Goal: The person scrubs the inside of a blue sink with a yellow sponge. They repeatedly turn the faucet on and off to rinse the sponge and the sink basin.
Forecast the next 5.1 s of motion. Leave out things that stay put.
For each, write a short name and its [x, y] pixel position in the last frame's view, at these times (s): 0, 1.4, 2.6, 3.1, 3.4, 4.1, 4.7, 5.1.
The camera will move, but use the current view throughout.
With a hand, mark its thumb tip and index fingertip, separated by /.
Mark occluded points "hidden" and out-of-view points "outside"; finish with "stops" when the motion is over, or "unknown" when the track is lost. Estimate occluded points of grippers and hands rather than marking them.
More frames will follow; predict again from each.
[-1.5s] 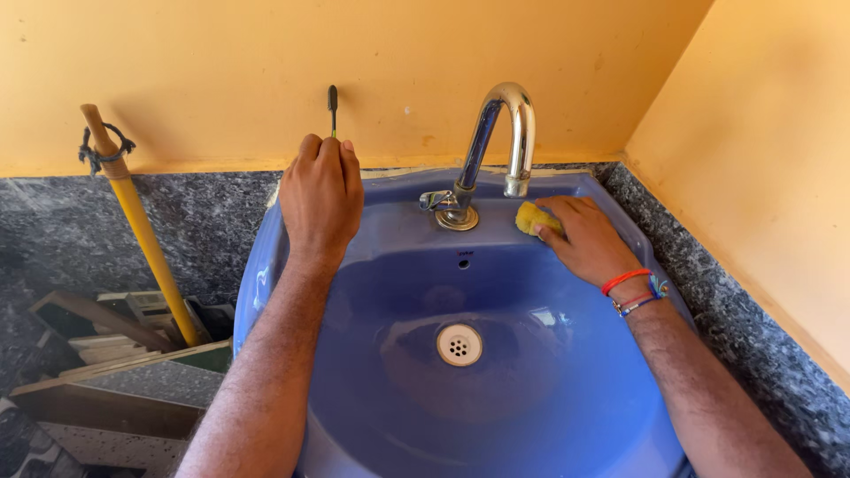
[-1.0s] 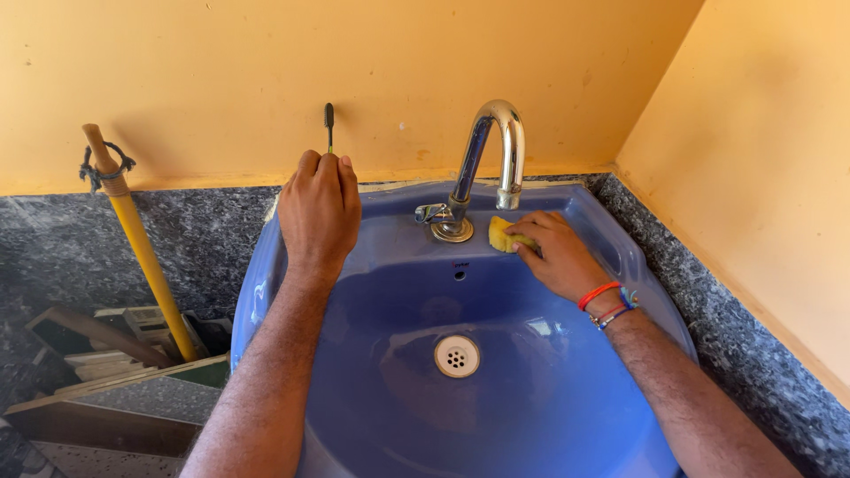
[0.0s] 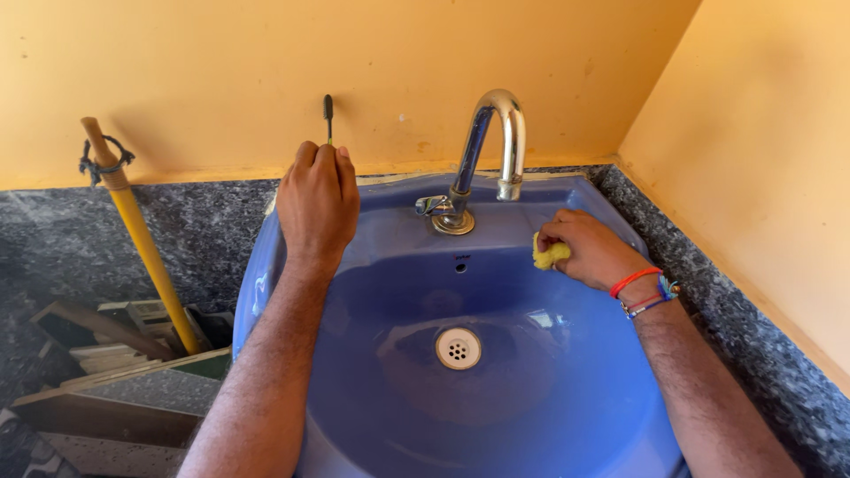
yellow sponge: [549, 252] [498, 373] [535, 377] [489, 441] [353, 350] [319, 342] [292, 310] [319, 381]
left hand: [340, 149]/[336, 177] [336, 148]/[333, 176] [328, 146]/[326, 174] [329, 143]/[328, 170] [319, 146]/[317, 175] [259, 132]/[274, 158] [165, 141]/[208, 154] [190, 140]/[234, 159]
right hand: [551, 263]/[545, 252] [507, 370]/[506, 371] [543, 374]/[526, 366] [492, 437]/[488, 428] [379, 366]/[367, 358] [328, 355]/[320, 335] [304, 337]/[294, 314] [343, 391]/[314, 377]

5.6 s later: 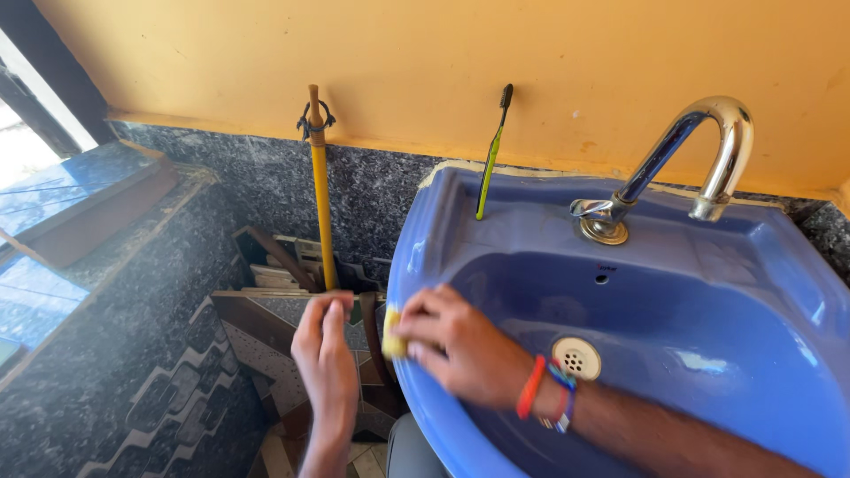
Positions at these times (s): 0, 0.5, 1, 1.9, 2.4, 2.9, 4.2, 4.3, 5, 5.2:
yellow sponge: [394, 333] [385, 269] outside outside outside [747, 363] [698, 473] [687, 467] [645, 467] [614, 472]
left hand: [333, 302]/[349, 296] [352, 379]/[363, 366] [363, 396]/[380, 383] [428, 310]/[432, 301] [611, 155]/[619, 150] [588, 187]/[599, 177] [576, 192]/[583, 178] [575, 193]/[582, 180] [563, 192]/[571, 179] [562, 193]/[568, 179]
right hand: [414, 354]/[398, 337] [400, 289]/[384, 275] outside outside outside [780, 381]/[755, 372] outside/[699, 476] outside/[685, 463] [663, 475]/[653, 460] outside/[612, 469]

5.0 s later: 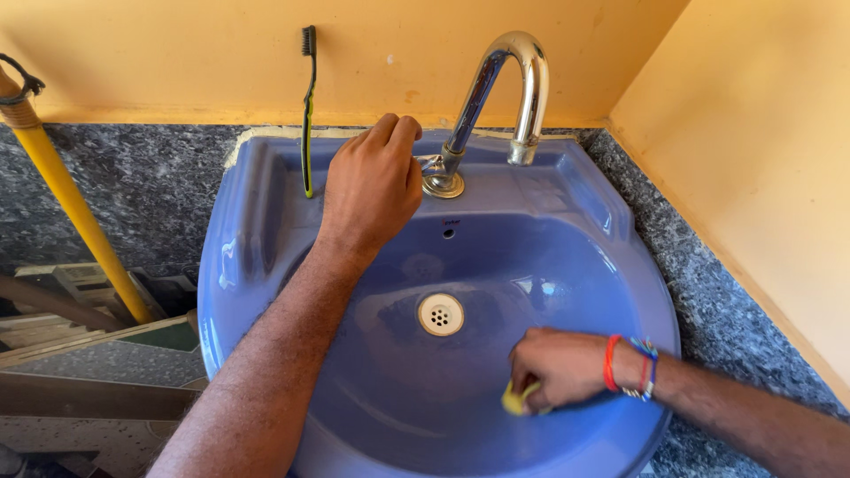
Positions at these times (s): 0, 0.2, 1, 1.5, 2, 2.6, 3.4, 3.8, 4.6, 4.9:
yellow sponge: [519, 398] [497, 416] [437, 351] [365, 354] [356, 350] [417, 416] [467, 368] [517, 357] [499, 274] [492, 278]
left hand: [404, 156]/[410, 140] [404, 157]/[407, 141] [400, 155]/[400, 142] [392, 145]/[391, 136] [385, 139]/[384, 128] [375, 131]/[376, 117] [379, 134]/[381, 123] stops
right hand: [534, 400]/[524, 389] [514, 425]/[495, 413] [449, 364]/[436, 356] [387, 365]/[374, 361] [377, 358]/[359, 350] [426, 422]/[415, 419] [465, 371]/[470, 360] [506, 351]/[503, 338] [487, 260]/[479, 269] [458, 257]/[508, 273]

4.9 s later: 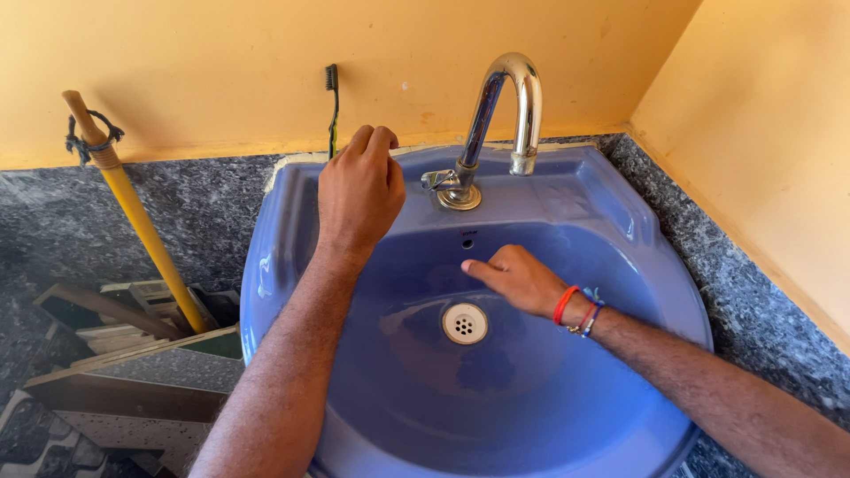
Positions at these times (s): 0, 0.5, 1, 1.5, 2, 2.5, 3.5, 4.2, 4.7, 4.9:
yellow sponge: [506, 288] [495, 295] [484, 303] [492, 233] [523, 196] [512, 212] [516, 214] [525, 210] [549, 185] [575, 154]
left hand: [385, 155]/[387, 147] [383, 158]/[382, 149] [382, 158]/[381, 150] [364, 146]/[365, 132] [347, 137]/[353, 127] [432, 180]/[431, 168] [437, 181]/[437, 170] [436, 180]/[436, 168] [432, 182]/[435, 169] [431, 185]/[436, 168]
right hand: [471, 268]/[520, 281] [445, 278]/[484, 293] [493, 327]/[459, 304] [494, 250]/[482, 219] [530, 217]/[526, 189] [526, 227]/[515, 209] [533, 227]/[518, 209] [538, 222]/[525, 208] [549, 191]/[546, 178] [575, 164]/[579, 154]

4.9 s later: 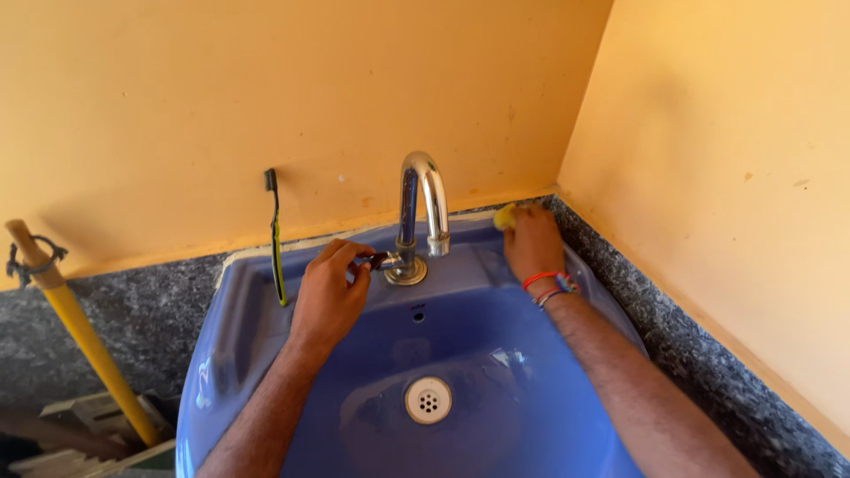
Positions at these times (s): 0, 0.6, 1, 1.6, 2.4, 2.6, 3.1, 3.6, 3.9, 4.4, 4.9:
yellow sponge: [506, 218] [492, 206] [533, 223] [617, 352] [621, 457] [579, 371] [553, 401] [499, 333] [538, 421] [488, 347] outside
right hand: [508, 227]/[510, 218] [504, 226]/[491, 211] [549, 231]/[533, 226] [635, 373]/[616, 350] outside/[610, 450] [596, 388]/[577, 377] [570, 401]/[568, 389] [517, 341]/[516, 339] [560, 415]/[552, 411] [509, 358]/[510, 355] outside

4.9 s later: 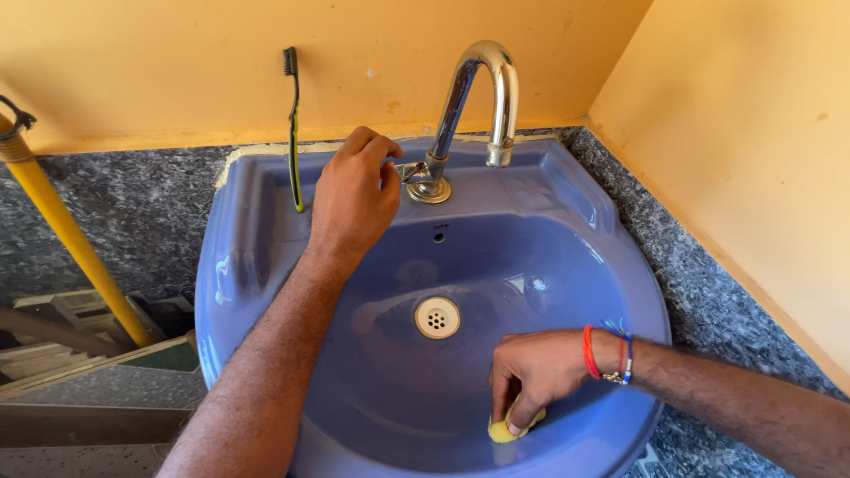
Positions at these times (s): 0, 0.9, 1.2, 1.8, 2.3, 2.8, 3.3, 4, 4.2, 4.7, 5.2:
yellow sponge: [511, 426] [461, 368] [436, 396] [398, 336] [401, 372] [353, 356] [339, 296] [383, 335] [389, 328] [356, 233] [345, 326]
left hand: [388, 165]/[394, 155] [383, 164]/[388, 156] [380, 164]/[386, 156] [356, 151]/[362, 138] [345, 147]/[351, 134] [256, 106]/[276, 87] [224, 114]/[248, 96] [236, 120]/[252, 95] [235, 121]/[253, 96] [231, 123]/[248, 99] [239, 124]/[254, 102]
right hand: [519, 432]/[499, 424] [470, 371]/[465, 364] [444, 389]/[440, 379] [413, 347]/[402, 344] [416, 383]/[404, 383] [372, 371]/[358, 359] [347, 310]/[339, 298] [368, 317]/[366, 306] [398, 324]/[392, 309] [376, 256]/[361, 222] [374, 328]/[350, 323]

